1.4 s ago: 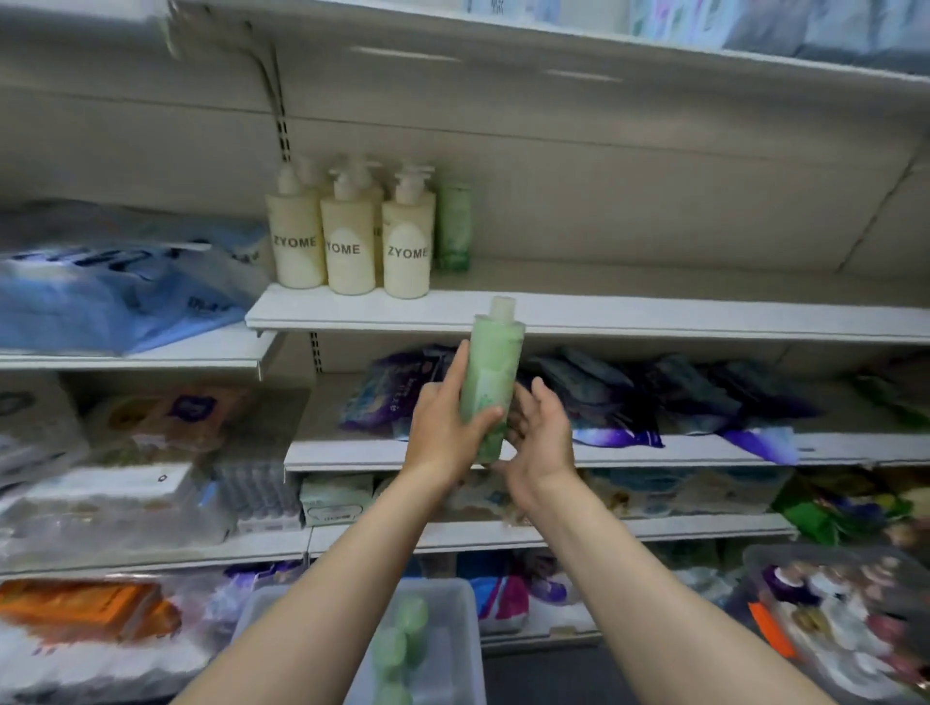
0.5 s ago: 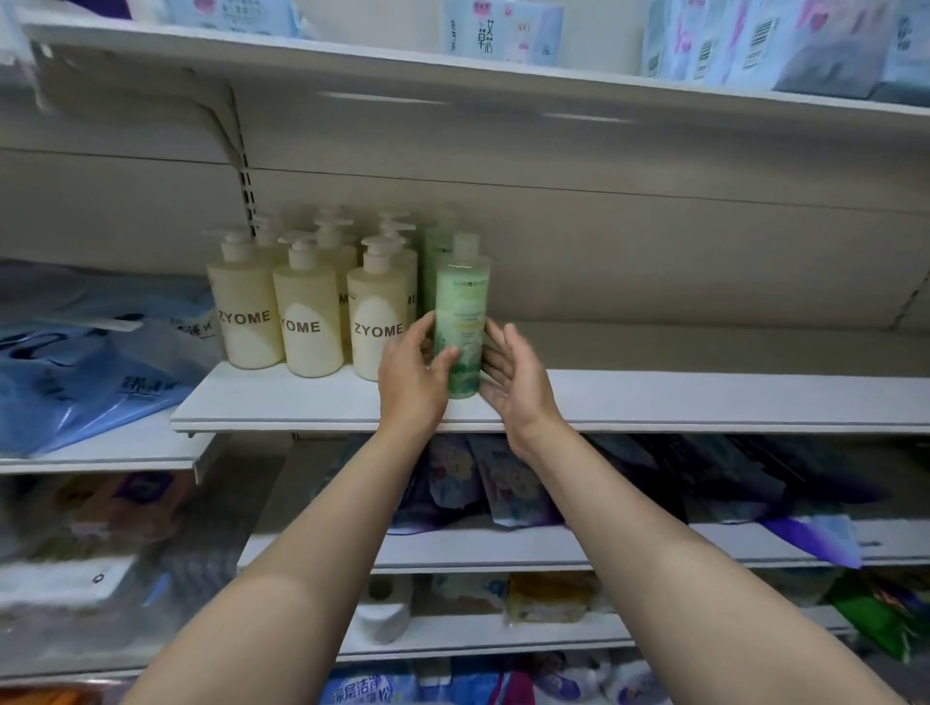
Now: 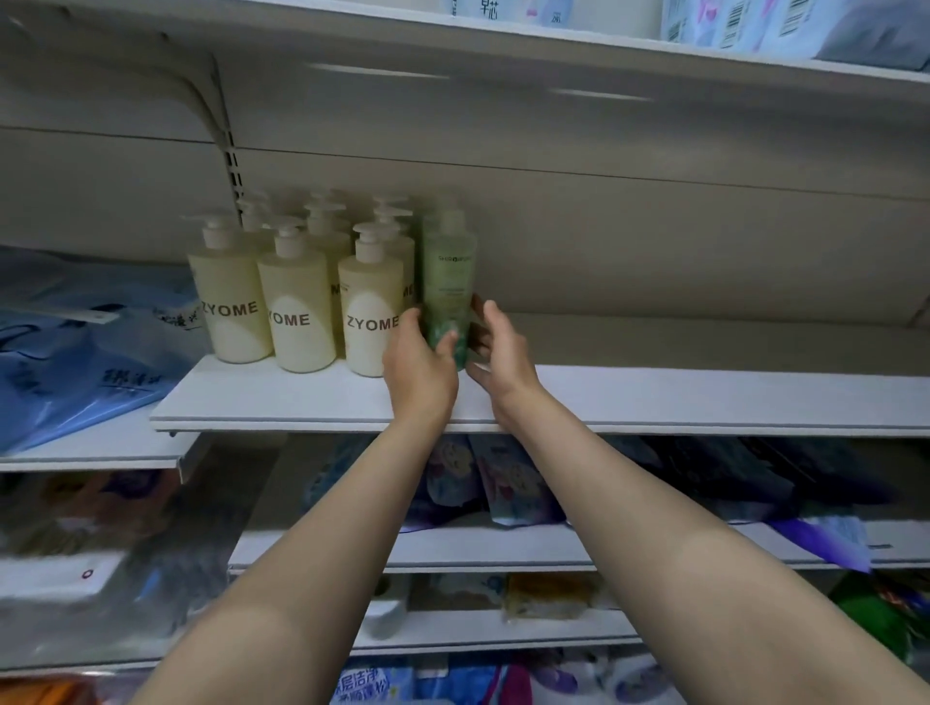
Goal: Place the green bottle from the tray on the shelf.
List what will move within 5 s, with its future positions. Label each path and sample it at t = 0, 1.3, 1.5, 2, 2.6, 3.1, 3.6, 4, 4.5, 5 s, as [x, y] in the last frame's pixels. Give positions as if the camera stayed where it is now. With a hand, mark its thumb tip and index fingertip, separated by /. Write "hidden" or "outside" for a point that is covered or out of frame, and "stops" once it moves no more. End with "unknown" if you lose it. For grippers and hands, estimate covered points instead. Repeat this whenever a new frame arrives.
green bottle with white cap: hidden hidden hidden hidden outside [433, 633] [493, 428] [525, 341] [531, 295] [507, 252]
left hand: [450, 328]/[423, 309] outside outside outside outside [441, 533]/[428, 522] [496, 463]/[459, 362] [527, 378]/[493, 294] [516, 331]/[510, 338] [503, 284]/[477, 246]
right hand: [481, 308]/[458, 315] outside outside outside outside [502, 591]/[452, 581] [576, 415]/[511, 400] [595, 330]/[536, 335] [567, 303]/[535, 310] [527, 256]/[502, 265]

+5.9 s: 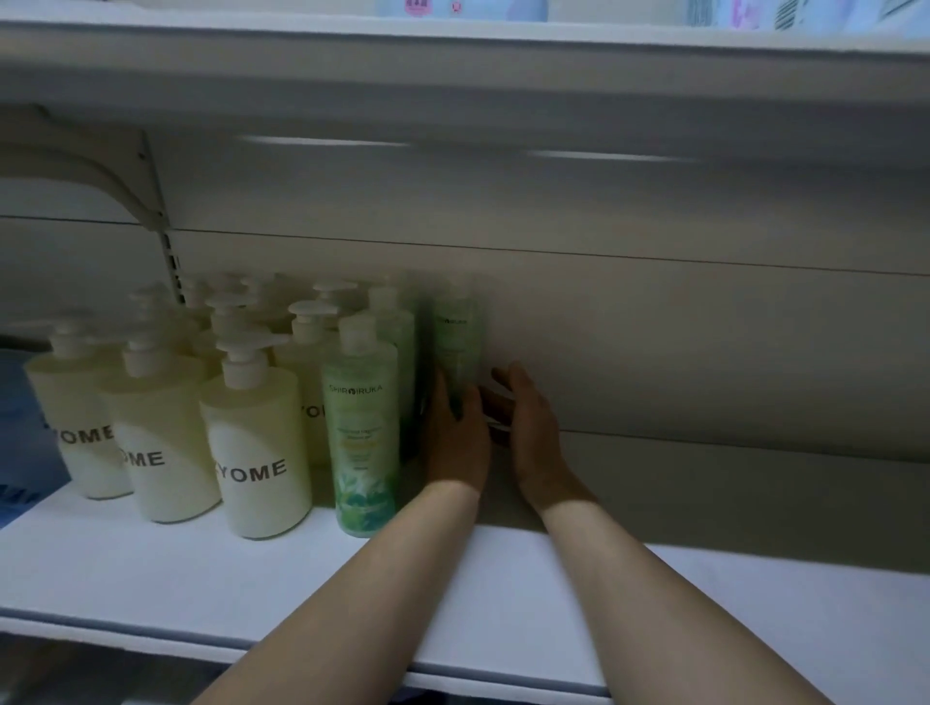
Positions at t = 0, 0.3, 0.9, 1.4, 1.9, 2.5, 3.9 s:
green bottle with white cap: [456, 343] [451, 335] [446, 360] stops
left hand: [465, 382]/[432, 358] [461, 384]/[427, 358] [467, 454]/[460, 464] outside outside outside outside
right hand: [512, 373]/[491, 373] [504, 374]/[485, 372] [502, 432]/[473, 448] outside outside outside outside

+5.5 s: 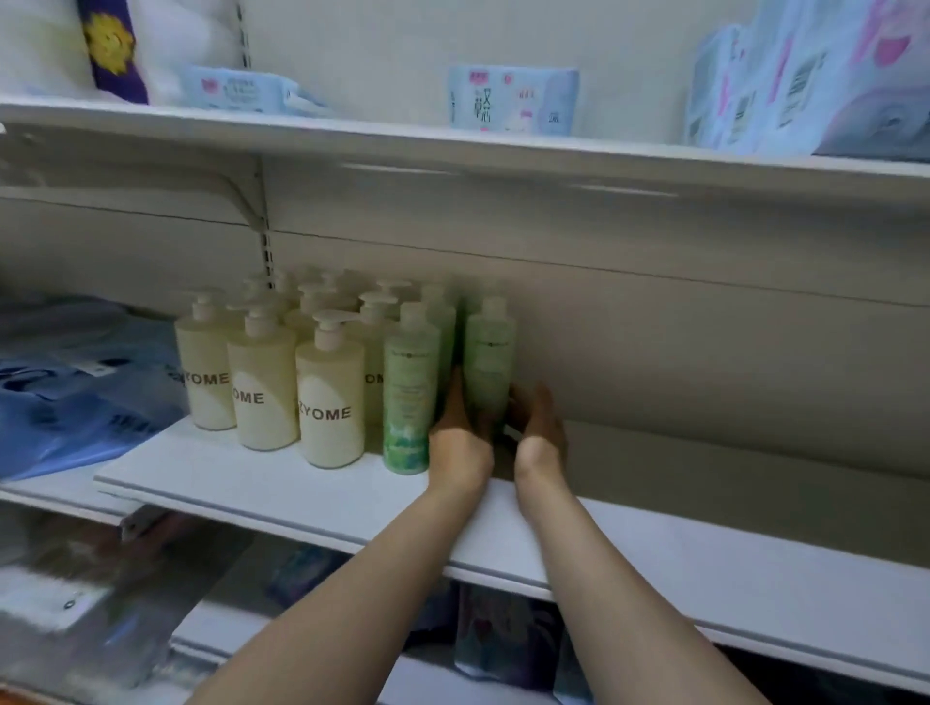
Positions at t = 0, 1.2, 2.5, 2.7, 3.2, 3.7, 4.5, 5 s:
green bottle with white cap: [488, 363] [486, 361] [467, 357] stops
left hand: [477, 422]/[461, 395] [484, 402]/[457, 375] [435, 473]/[449, 465] [325, 606]/[348, 582] outside outside outside outside
right hand: [534, 389]/[496, 399] [532, 394]/[503, 402] [506, 455]/[486, 452] [423, 607]/[430, 554] outside outside outside outside

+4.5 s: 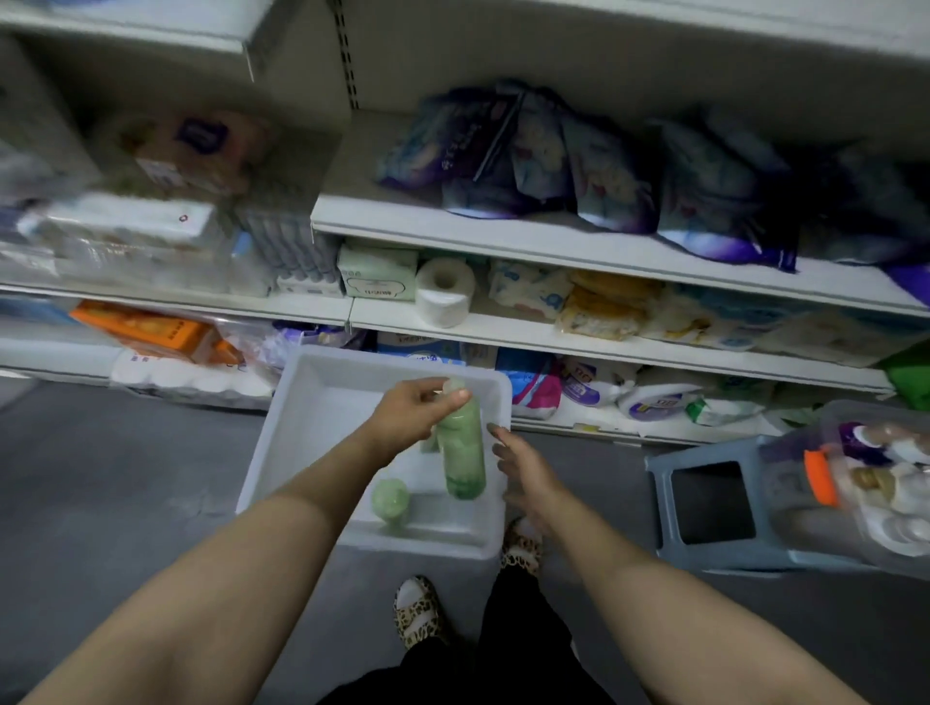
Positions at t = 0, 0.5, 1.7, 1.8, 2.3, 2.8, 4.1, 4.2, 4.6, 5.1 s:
green bottle with white cap: [461, 442] [593, 242] outside outside outside outside stops
green bottle with white cap: [448, 393] [448, 393] [448, 393] [448, 393] [448, 393] [448, 393] [447, 392] [447, 391] [451, 388] [469, 351]
left hand: [468, 392]/[463, 390] [616, 166]/[587, 164] outside outside outside outside [463, 395]/[440, 378] [462, 398]/[442, 378] [452, 377]/[440, 372] [452, 283]/[460, 304]
right hand: [495, 428]/[484, 430] [640, 233]/[586, 236] outside outside outside outside [492, 393]/[493, 404] [491, 394]/[493, 402] [497, 385]/[492, 390] [495, 338]/[473, 353]

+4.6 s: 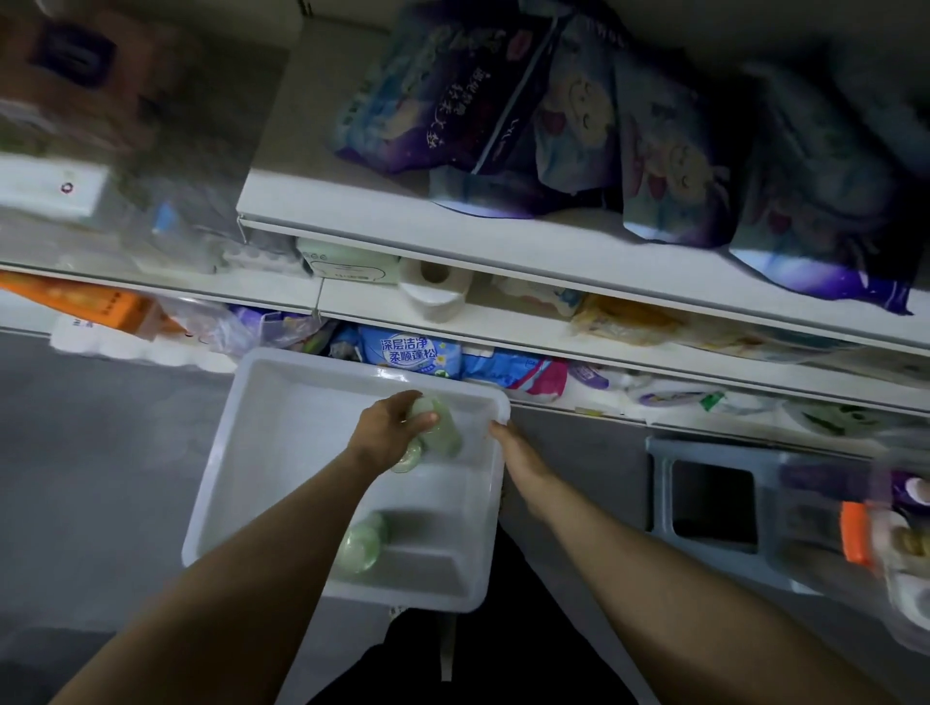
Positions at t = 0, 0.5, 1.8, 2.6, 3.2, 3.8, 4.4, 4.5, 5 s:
green bottle with white cap: [434, 424] [448, 452] hidden hidden hidden hidden outside stops
left hand: [435, 417]/[423, 401] [430, 351]/[443, 368] unknown
right hand: [490, 427]/[484, 426] [489, 411]/[459, 428] unknown

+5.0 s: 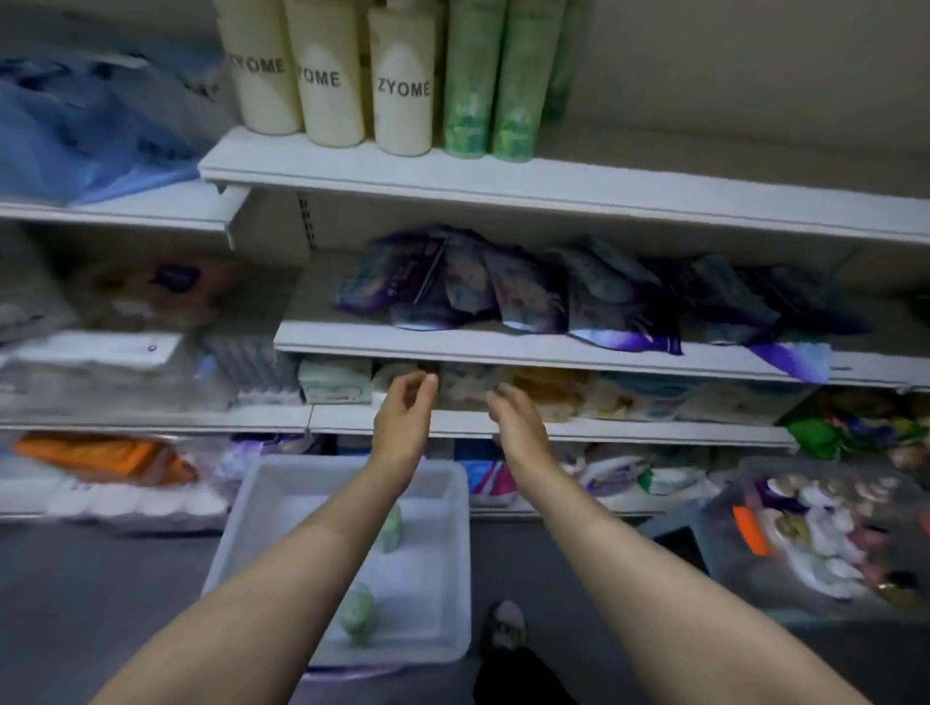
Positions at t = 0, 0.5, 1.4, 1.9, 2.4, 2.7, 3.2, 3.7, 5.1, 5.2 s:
green bottle with white cap: [389, 528] [389, 528] [379, 520] [414, 486] [485, 325] [568, 209] [621, 112] [592, 81] [599, 57] [599, 57]
left hand: [433, 379]/[435, 380] [397, 520]/[368, 512] [389, 519]/[373, 511] [399, 431]/[397, 445] [500, 294]/[481, 269] [576, 242]/[537, 141] [615, 158]/[595, 58] [573, 132]/[556, 84] [592, 156]/[556, 141] [574, 184]/[555, 165]
right hand: [485, 397]/[490, 387] [451, 514]/[446, 522] [442, 521]/[447, 527] [441, 467]/[425, 481] [538, 316]/[492, 327] [632, 213]/[573, 213] [674, 115]/[629, 121] [626, 105]/[590, 116] [635, 126]/[606, 133] [618, 159]/[601, 150]

